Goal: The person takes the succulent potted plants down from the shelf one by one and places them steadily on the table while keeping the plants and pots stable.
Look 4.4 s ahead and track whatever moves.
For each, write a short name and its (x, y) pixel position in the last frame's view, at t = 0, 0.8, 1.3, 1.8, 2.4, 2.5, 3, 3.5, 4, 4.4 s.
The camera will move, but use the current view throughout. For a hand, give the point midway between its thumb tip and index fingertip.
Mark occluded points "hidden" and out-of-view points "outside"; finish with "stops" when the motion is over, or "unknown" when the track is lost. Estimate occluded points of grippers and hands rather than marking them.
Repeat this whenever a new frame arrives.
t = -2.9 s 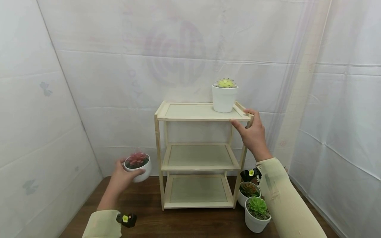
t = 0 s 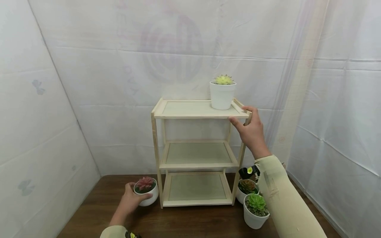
left hand: (138, 190) (139, 194) (138, 196) (138, 195) (137, 192) (136, 191) (136, 187) (137, 183) (137, 178) (138, 173)

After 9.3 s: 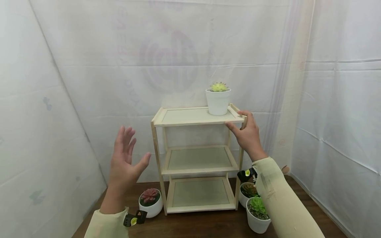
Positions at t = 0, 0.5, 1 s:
left hand: (132, 142) (139, 137) (150, 126)

